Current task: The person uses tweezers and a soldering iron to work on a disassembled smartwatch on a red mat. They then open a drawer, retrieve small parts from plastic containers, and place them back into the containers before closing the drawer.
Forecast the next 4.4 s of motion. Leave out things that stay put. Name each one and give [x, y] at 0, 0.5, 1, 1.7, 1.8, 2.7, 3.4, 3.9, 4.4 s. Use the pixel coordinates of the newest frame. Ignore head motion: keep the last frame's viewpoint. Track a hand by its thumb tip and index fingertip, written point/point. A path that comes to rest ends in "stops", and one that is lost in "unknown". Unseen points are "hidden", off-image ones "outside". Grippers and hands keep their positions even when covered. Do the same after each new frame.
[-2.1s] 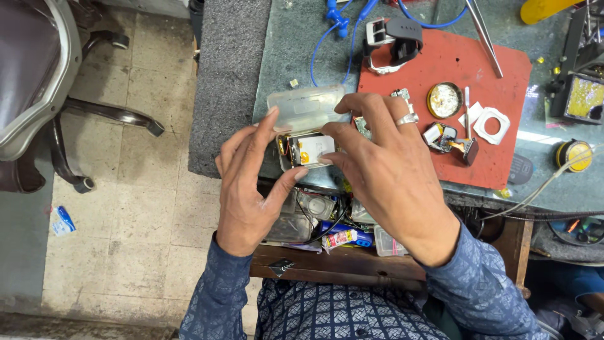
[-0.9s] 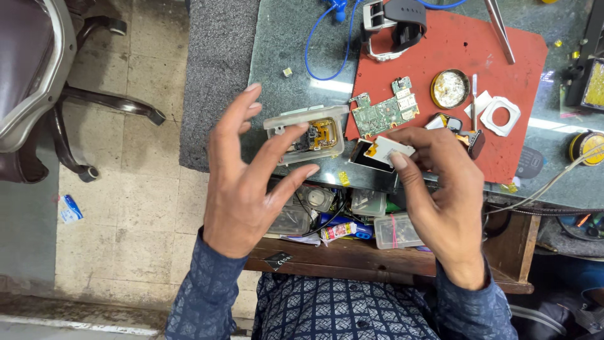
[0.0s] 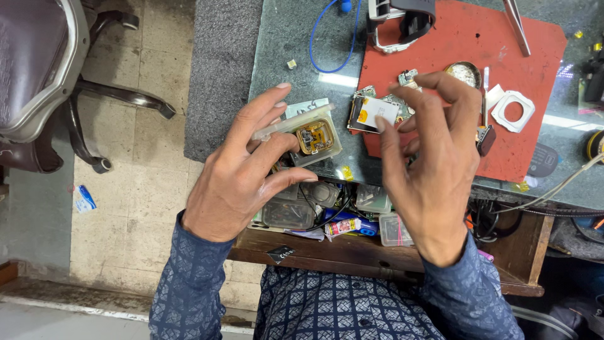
clear plastic box with watch parts: [302, 138] [301, 135] [304, 131] [309, 130] [310, 129] [309, 134] [313, 128] [312, 127] [310, 124]
white and black display panels: [374, 114] [355, 121] [355, 121] [355, 121] [355, 121] [355, 121] [355, 121] [355, 121] [371, 115]
gold smartwatch case: [315, 137] [310, 137] [311, 131] [315, 130] [315, 130] [305, 139] [337, 118] [310, 130] [311, 128]
left hand: [313, 181]/[297, 149] [301, 170]/[279, 147] [297, 167]/[278, 124] [306, 167]/[293, 120] [305, 165]/[292, 118] [302, 164]/[288, 124] [311, 160]/[294, 118] [311, 161]/[294, 118] [307, 165]/[287, 133]
right hand: [382, 119]/[393, 96] [324, 148]/[333, 129] [330, 143]/[324, 116] [325, 148]/[332, 110] [322, 148]/[329, 108] [315, 152]/[331, 121] [336, 131]/[351, 105] [348, 123]/[344, 100] [408, 123]/[408, 98]

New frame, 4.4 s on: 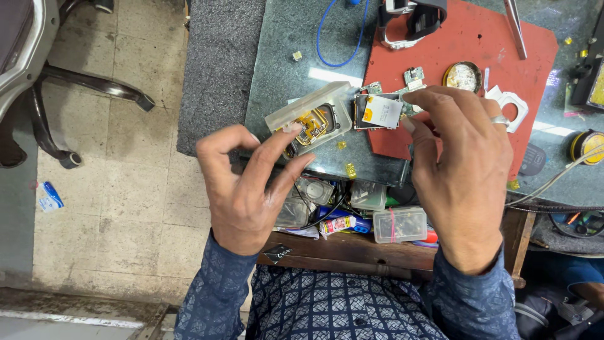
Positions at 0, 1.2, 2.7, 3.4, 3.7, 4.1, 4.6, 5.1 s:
clear plastic box with watch parts: [311, 119] [305, 115] [305, 115] [305, 113] [301, 106] [309, 181] [324, 167] [330, 197]
white and black display panels: [379, 111] [392, 109] [304, 118] [304, 115] [300, 109] [309, 183] [321, 192] [329, 198]
gold smartwatch case: [312, 124] [320, 112] hidden hidden hidden hidden hidden hidden
left hand: [306, 161]/[289, 128] [312, 154]/[293, 126] [277, 158]/[284, 131] [290, 143]/[283, 127] [284, 138]/[278, 123] [280, 203]/[265, 163] [238, 184]/[240, 172] [297, 154]/[303, 133]
right hand: [409, 120]/[411, 96] [406, 110]/[408, 84] [336, 150]/[334, 119] [347, 129]/[332, 115] [342, 125]/[326, 108] [324, 207]/[321, 147] [332, 181]/[344, 177] [341, 211]/[339, 177]

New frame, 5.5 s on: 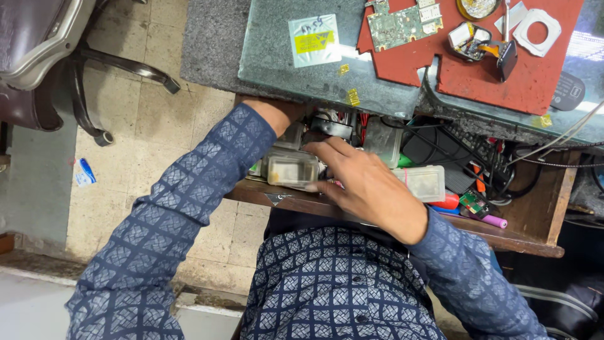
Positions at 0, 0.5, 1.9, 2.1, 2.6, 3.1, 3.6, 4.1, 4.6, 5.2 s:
clear plastic box for pink pouch: hidden hidden [344, 144] [338, 148] [339, 149] [346, 144] [350, 151] [379, 164] [385, 157] [383, 153]
pink anti-static pouch: hidden hidden [345, 145] [339, 151] [340, 139] [345, 144] [349, 156] [377, 168] stops
left hand: [334, 93]/[326, 71] [332, 87]/[338, 65] [327, 179]/[340, 132] [322, 173]/[323, 129] [313, 145]/[320, 143] [316, 153]/[329, 122] [331, 170]/[332, 133] [360, 188]/[364, 114] stops
right hand: [316, 184]/[310, 147] [265, 136]/[287, 106] [380, 133]/[354, 152] [387, 127]/[358, 160] [362, 165]/[359, 128] [365, 169]/[370, 129] [371, 173]/[366, 148] [426, 163]/[417, 142] [425, 170]/[437, 162] [397, 181]/[415, 155]

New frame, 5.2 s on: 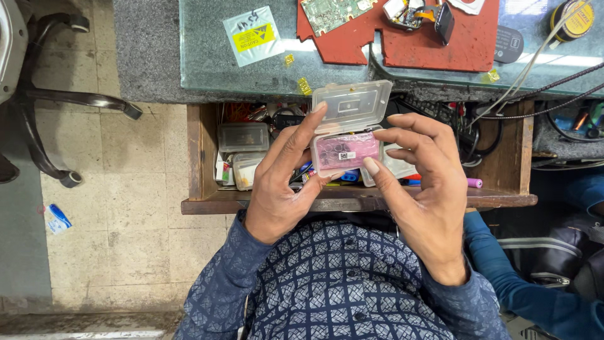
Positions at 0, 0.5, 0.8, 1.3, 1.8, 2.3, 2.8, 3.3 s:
pink anti-static pouch: [347, 152] [349, 150] [362, 146] [397, 134] [391, 135] [382, 138] [362, 147] [347, 152]
right hand: [367, 164]/[379, 135] [368, 158]/[389, 122] [387, 145]/[391, 112] [424, 133]/[425, 107] [416, 135]/[418, 110] [406, 140]/[411, 114] [386, 148]/[390, 122] [370, 153]/[383, 137]

